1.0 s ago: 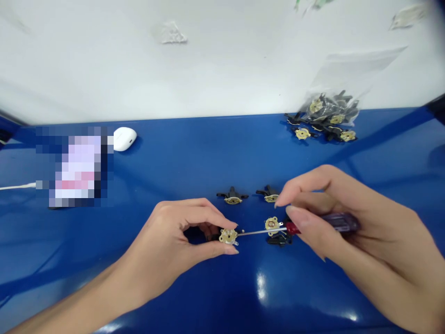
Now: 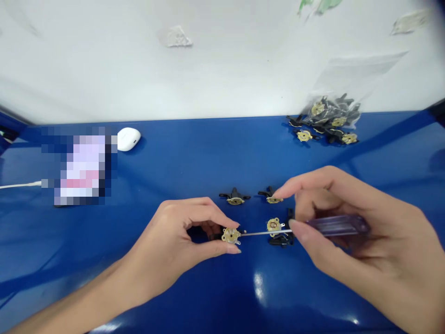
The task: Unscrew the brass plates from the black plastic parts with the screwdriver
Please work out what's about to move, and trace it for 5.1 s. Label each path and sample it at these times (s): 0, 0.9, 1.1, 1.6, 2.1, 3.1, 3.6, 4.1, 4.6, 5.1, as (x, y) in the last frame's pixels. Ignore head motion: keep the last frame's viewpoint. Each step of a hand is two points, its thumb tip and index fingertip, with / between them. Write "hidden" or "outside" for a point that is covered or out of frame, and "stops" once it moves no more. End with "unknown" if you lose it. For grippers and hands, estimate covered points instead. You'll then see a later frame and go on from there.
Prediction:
screwdriver with purple handle: (306, 228) (312, 223) (312, 216) (308, 222) (306, 233) (303, 253) (310, 259) (290, 248) (273, 236) (269, 240)
brass plate: (232, 236) (231, 236) (230, 237) (234, 248) (235, 250) (239, 262) (235, 248) (225, 218) stops
black plastic housing: (220, 234) (220, 234) (219, 235) (223, 246) (229, 249) (239, 264) (236, 250) (226, 220) stops
tiny screw: (241, 235) (245, 231) (243, 220) (239, 228) hidden hidden (256, 230) (250, 231) (245, 227) (242, 228)
left hand: (242, 249)/(243, 236) (243, 251)/(242, 238) (243, 251)/(241, 237) (247, 268)/(250, 249) (247, 272)/(252, 248) (250, 296)/(258, 258) (245, 276)/(252, 242) (239, 230)/(237, 215) (236, 224)/(236, 211) (237, 225)/(237, 210)
right hand: (263, 221)/(261, 205) (295, 213)/(289, 200) (292, 203)/(289, 197) (289, 207)/(283, 202) unknown

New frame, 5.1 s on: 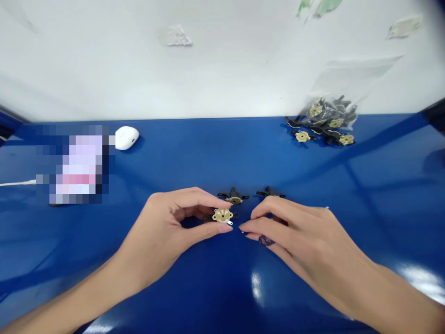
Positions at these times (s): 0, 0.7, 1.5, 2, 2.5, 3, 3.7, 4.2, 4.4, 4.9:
screwdriver with purple handle: (267, 239) (287, 230) (286, 267) (296, 241) (276, 239) (271, 231) (274, 240) (265, 242) (266, 242) (270, 240)
brass plate: (222, 215) (227, 224) (232, 238) (239, 227) (239, 214) (230, 215) (230, 223) (231, 224) (233, 227) (237, 231)
black plastic housing: (222, 217) (226, 225) (229, 241) (227, 239) (217, 218) (214, 212) (214, 212) (218, 215) (219, 216) (222, 218)
small copper contact ring: hidden hidden hidden (229, 238) (218, 218) (215, 210) hidden hidden hidden hidden
left hand: (235, 224)/(235, 210) (242, 241)/(239, 222) (248, 263)/(246, 235) (243, 258)/(244, 228) (234, 229)/(230, 211) (232, 219)/(229, 208) (234, 216)/(235, 213) (236, 217)/(238, 217) (236, 220)/(239, 220) (237, 222)/(241, 221)
right hand: (264, 230)/(246, 234) (264, 228)/(248, 217) (262, 236)/(253, 249) (269, 231)/(258, 236) (268, 224)/(258, 229) (266, 225)/(244, 217) (260, 230)/(248, 230) (267, 226)/(251, 236) stops

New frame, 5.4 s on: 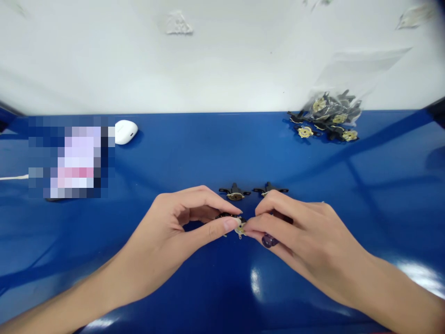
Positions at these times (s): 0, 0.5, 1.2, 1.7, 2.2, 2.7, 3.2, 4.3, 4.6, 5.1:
screwdriver with purple handle: (270, 239) (265, 240) (265, 238) (266, 239) (264, 238) (275, 235) (272, 232) (269, 233) (283, 220) (266, 232)
left hand: (240, 221)/(245, 219) (239, 219)/(245, 217) (239, 218)/(243, 216) (239, 218)/(243, 216) (240, 218)/(244, 216) (238, 218)/(242, 216) (239, 218)/(240, 213) (238, 216)/(241, 209) stops
right hand: (262, 226)/(251, 233) (260, 228)/(251, 237) (259, 229)/(250, 234) (257, 228)/(250, 234) (258, 228)/(250, 234) (257, 234)/(250, 234) (255, 239)/(247, 228) (253, 238)/(246, 227) (264, 224)/(253, 216) (250, 238)/(245, 226)

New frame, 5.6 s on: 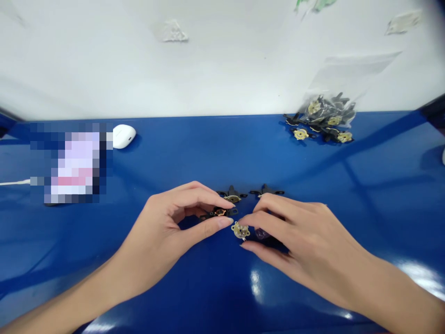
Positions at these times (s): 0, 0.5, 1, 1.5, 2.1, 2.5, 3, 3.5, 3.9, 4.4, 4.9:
screwdriver with purple handle: (262, 233) (273, 234) (270, 257) (267, 257) (300, 225) (297, 242) (284, 240) (270, 228) (262, 233) (260, 230) (256, 228)
black plastic housing: (219, 213) (223, 219) (224, 238) (225, 240) (220, 220) (220, 219) (221, 219) (219, 218) (215, 215) stops
small copper contact ring: (220, 212) (224, 218) hidden hidden (254, 210) (250, 215) (240, 223) hidden hidden hidden hidden
left hand: (233, 221)/(236, 211) (236, 230)/(235, 208) (247, 253)/(244, 224) (240, 252)/(252, 221) (235, 235)/(235, 207) (232, 231)/(232, 207) (231, 228)/(230, 204) (233, 227)/(230, 204) (219, 216)/(224, 200) (217, 219)/(231, 204) (215, 218)/(233, 202)
right hand: (247, 238)/(243, 229) (253, 234)/(248, 230) (251, 232)/(236, 238) (252, 234)/(244, 251) (273, 215)/(261, 218) (268, 225)/(260, 230) (264, 233)/(248, 237) (262, 224)/(245, 231) (258, 227)/(238, 228) (257, 223)/(243, 231) (257, 228)/(240, 232)

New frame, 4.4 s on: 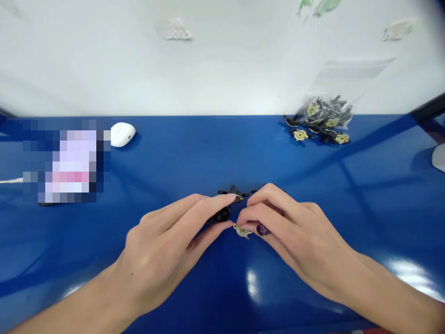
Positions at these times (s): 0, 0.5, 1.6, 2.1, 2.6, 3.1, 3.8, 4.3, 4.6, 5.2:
screwdriver with purple handle: (264, 229) (259, 227) (277, 228) (285, 232) (295, 234) (304, 258) (288, 247) (279, 240) (280, 236) (298, 228)
black plastic housing: (221, 215) (221, 214) (229, 221) (230, 217) (240, 228) (239, 235) (237, 233) (234, 232) (240, 241) (256, 224)
left hand: (222, 217)/(236, 202) (220, 217)/(238, 200) (235, 229)/(238, 206) (233, 228)/(249, 212) (249, 239)/(258, 225) (250, 236)/(251, 230) (242, 218)/(254, 219) (237, 211)/(249, 220) (249, 216)/(263, 226) (235, 209)/(250, 215)
right hand: (261, 221)/(247, 230) (260, 227)/(243, 231) (255, 226)/(244, 220) (255, 231)/(246, 221) (259, 228)/(257, 226) (265, 231)/(257, 242) (258, 225)/(244, 240) (252, 230)/(236, 221) (242, 274)/(233, 211) (249, 251)/(252, 200)

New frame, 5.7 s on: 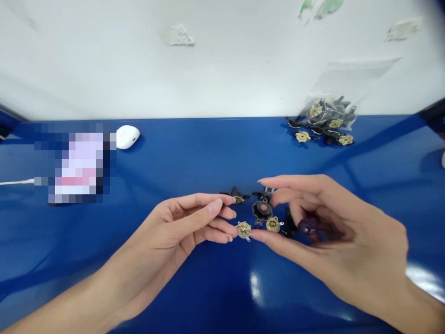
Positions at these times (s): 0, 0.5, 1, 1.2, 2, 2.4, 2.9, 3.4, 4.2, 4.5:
screwdriver with purple handle: (311, 227) (290, 237) (295, 244) (285, 244) (277, 234) (274, 231) (273, 231) (271, 229) stops
black plastic housing: (262, 210) (247, 228) (241, 233) (238, 235) (225, 231) (220, 238) (227, 239) (228, 237) (228, 233) (227, 232)
small black plastic lever: (220, 228) (210, 228) (201, 228) (190, 228) hidden hidden hidden hidden hidden hidden
left hand: (228, 204)/(237, 203) (238, 216)/(243, 235) (241, 244)/(241, 247) (237, 236)/(235, 243) (224, 227)/(211, 245) (223, 226)/(205, 246) (229, 230)/(216, 242) (232, 245)/(216, 232) (228, 240)/(218, 230) (222, 239)/(219, 228)
right hand: (260, 230)/(264, 189) (244, 255)/(247, 215) (250, 245)/(246, 226) (251, 239)/(241, 227) (256, 238)/(243, 228) (256, 234)/(244, 228) (251, 235)/(247, 229) (247, 237)/(248, 229) (250, 235)/(245, 227) (249, 234)/(244, 227)

